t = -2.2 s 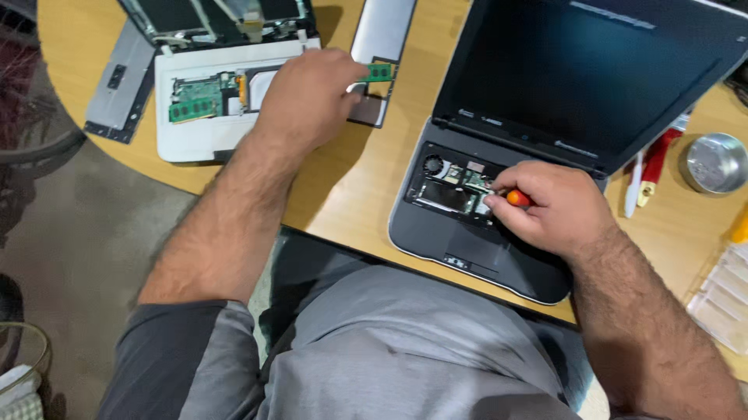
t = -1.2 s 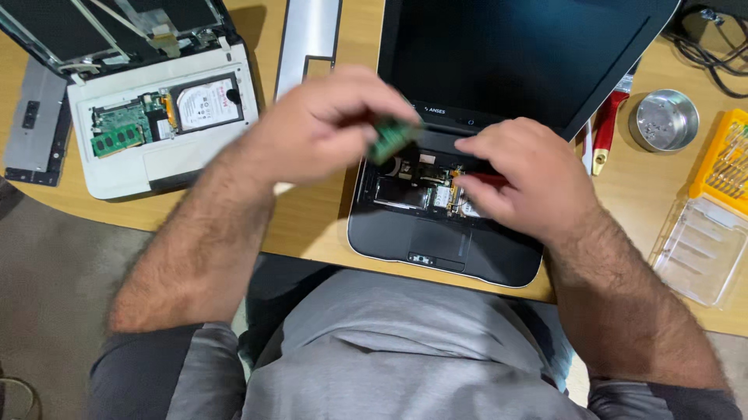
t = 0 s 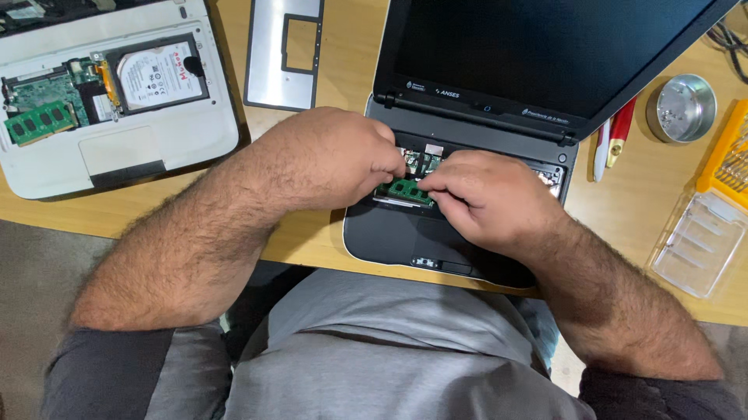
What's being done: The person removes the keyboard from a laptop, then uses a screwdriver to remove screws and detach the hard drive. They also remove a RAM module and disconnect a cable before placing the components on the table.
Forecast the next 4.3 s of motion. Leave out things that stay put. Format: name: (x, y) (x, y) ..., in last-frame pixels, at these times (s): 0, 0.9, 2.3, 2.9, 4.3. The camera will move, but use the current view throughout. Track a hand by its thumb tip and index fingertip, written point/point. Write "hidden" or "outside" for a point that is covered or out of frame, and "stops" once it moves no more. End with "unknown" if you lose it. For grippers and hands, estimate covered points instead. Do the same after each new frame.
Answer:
left hand: (389, 178)/(387, 180) (407, 167)/(408, 170) (383, 177)/(395, 182) (383, 177)/(392, 185) (367, 246)/(371, 211)
right hand: (432, 190)/(426, 190) (447, 210)/(419, 199) (441, 188)/(416, 181) (427, 202)/(416, 182) (414, 254)/(420, 192)

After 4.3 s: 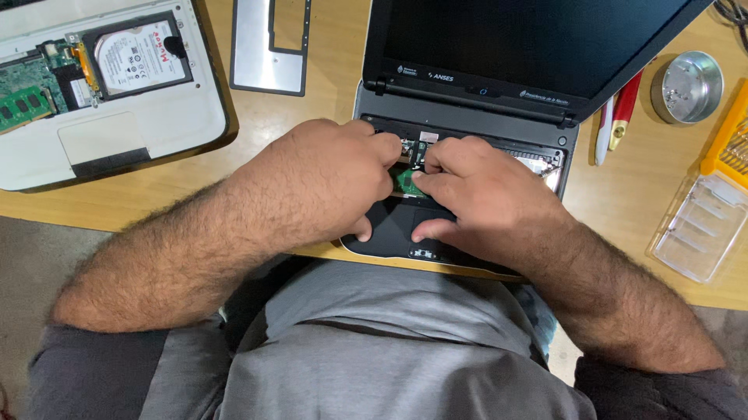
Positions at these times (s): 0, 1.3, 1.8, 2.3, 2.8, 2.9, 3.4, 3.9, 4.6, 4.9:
red and orange screwdriver: hidden (682, 148) (612, 155) (605, 153) (604, 165) (607, 165) (591, 170) (610, 170) (612, 166) (613, 164)
left hand: (363, 235)/(367, 199) (436, 188)/(455, 160) (433, 61)/(438, 60) outside outside/(331, 2) outside/(338, 8) outside outside outside/(377, 17) outside/(375, 17)
right hand: (411, 242)/(417, 179) (643, 156)/outside (597, 158)/(643, 137) (592, 155)/(639, 133) (609, 170)/(632, 152) (599, 168)/(638, 155) (599, 169)/(597, 152) (586, 163)/(638, 165) (617, 163)/(630, 150) (647, 166)/(629, 133)

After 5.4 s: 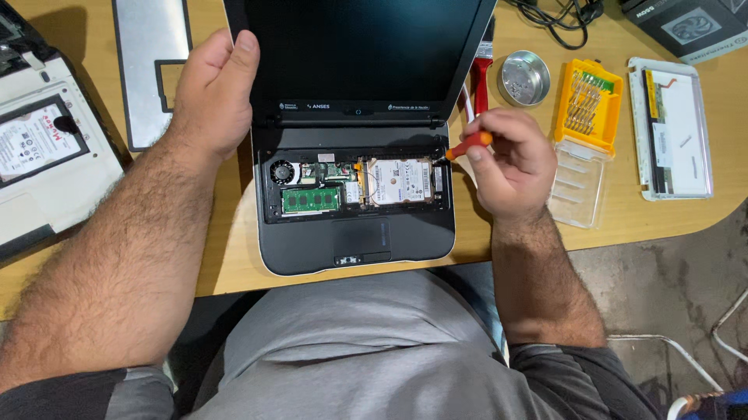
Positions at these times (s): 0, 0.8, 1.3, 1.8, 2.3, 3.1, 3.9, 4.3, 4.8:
red and orange screwdriver: (467, 145) (459, 155) (466, 144) (464, 149) (456, 156) (469, 147) (481, 166) (442, 183) (520, 133)
left hand: (249, 36)/(255, 69) (238, 29)/(224, 18) (367, 180)/(374, 164) (357, 182)/(363, 166) (392, 186)/(392, 161) (390, 183)/(385, 170) (402, 171)/(401, 168) (414, 194)/(414, 193) (418, 185)/(421, 178)
right hand: (473, 142)/(480, 124) (465, 155)/(464, 142) (473, 145)/(473, 126) (488, 147)/(467, 131) (458, 152)/(462, 137) (475, 147)/(480, 126) (496, 164)/(506, 162) (417, 183)/(417, 182) (455, 157)/(453, 156)

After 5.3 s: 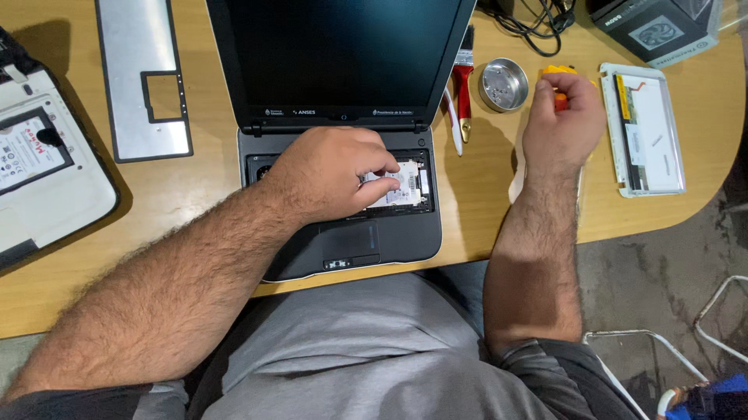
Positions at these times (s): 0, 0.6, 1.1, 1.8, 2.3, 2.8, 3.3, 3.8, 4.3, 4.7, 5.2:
red and orange screwdriver: (560, 99) (468, 200) (466, 197) (463, 198) (453, 192) (462, 195) stops
left hand: (394, 183)/(394, 172) (384, 188)/(381, 180) (383, 190)/(380, 184) (385, 190)/(381, 181) (384, 191)/(380, 182) (386, 193)/(381, 182) stops
right hand: (546, 84)/(547, 79) (495, 188)/(487, 186) (491, 189)/(482, 189) (485, 189)/(481, 188) (489, 187)/(474, 185) (477, 201)/(482, 189) (478, 192)/(478, 185) (496, 193)/(479, 177) (500, 182)/(480, 175) (488, 172)/(467, 173) (495, 172)/(470, 174)

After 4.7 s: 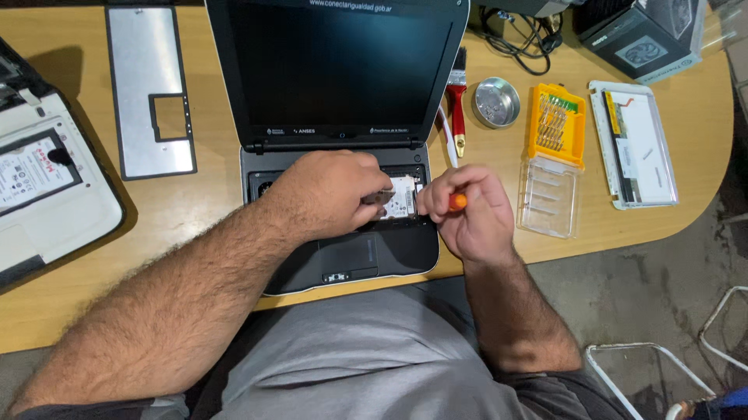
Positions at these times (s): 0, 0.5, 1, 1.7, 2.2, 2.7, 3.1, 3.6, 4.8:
red and orange screwdriver: (455, 203) (457, 207) (451, 199) (415, 284) (420, 271) (431, 235) (469, 229) (473, 224) (444, 224)
left hand: (380, 209)/(382, 194) (381, 207)/(381, 193) (382, 205)/(378, 194) (379, 210)/(378, 196) (387, 249)/(393, 234) (403, 213)/(395, 213) (405, 202)/(393, 203) (407, 200)/(399, 203) (392, 198)/(394, 180)
right hand: (479, 186)/(459, 186) (486, 186)/(462, 187) (484, 186)/(469, 181) (418, 216)/(405, 210) (429, 205)/(427, 193) (471, 220)/(461, 199) (451, 239)/(466, 226) (472, 227)/(477, 220) (436, 217)/(433, 215)

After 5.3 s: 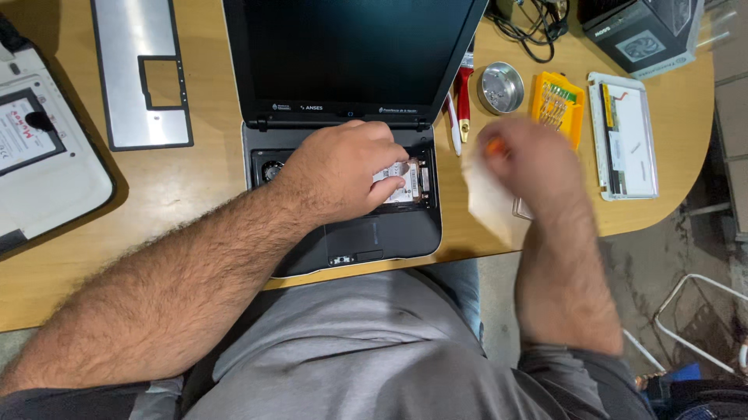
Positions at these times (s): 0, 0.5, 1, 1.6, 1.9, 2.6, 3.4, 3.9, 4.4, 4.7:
red and orange screwdriver: (496, 147) (525, 85) (435, 150) (370, 150) (370, 149) (367, 157) hidden hidden (368, 153) hidden
left hand: (399, 180)/(400, 161) (393, 184)/(396, 162) (332, 131)/(345, 119) (314, 152)/(313, 144) (320, 155)/(315, 147) (356, 160)/(360, 143) (362, 163)/(354, 151) stops
right hand: (486, 154)/(483, 139) (518, 94)/(517, 90) (426, 156)/(428, 132) (367, 153)/(370, 133) (368, 154)/(370, 136) (373, 163)/(359, 144) (364, 166)/(357, 155) (374, 159)/(360, 148) (374, 152)/(358, 141) (364, 167)/(359, 157)

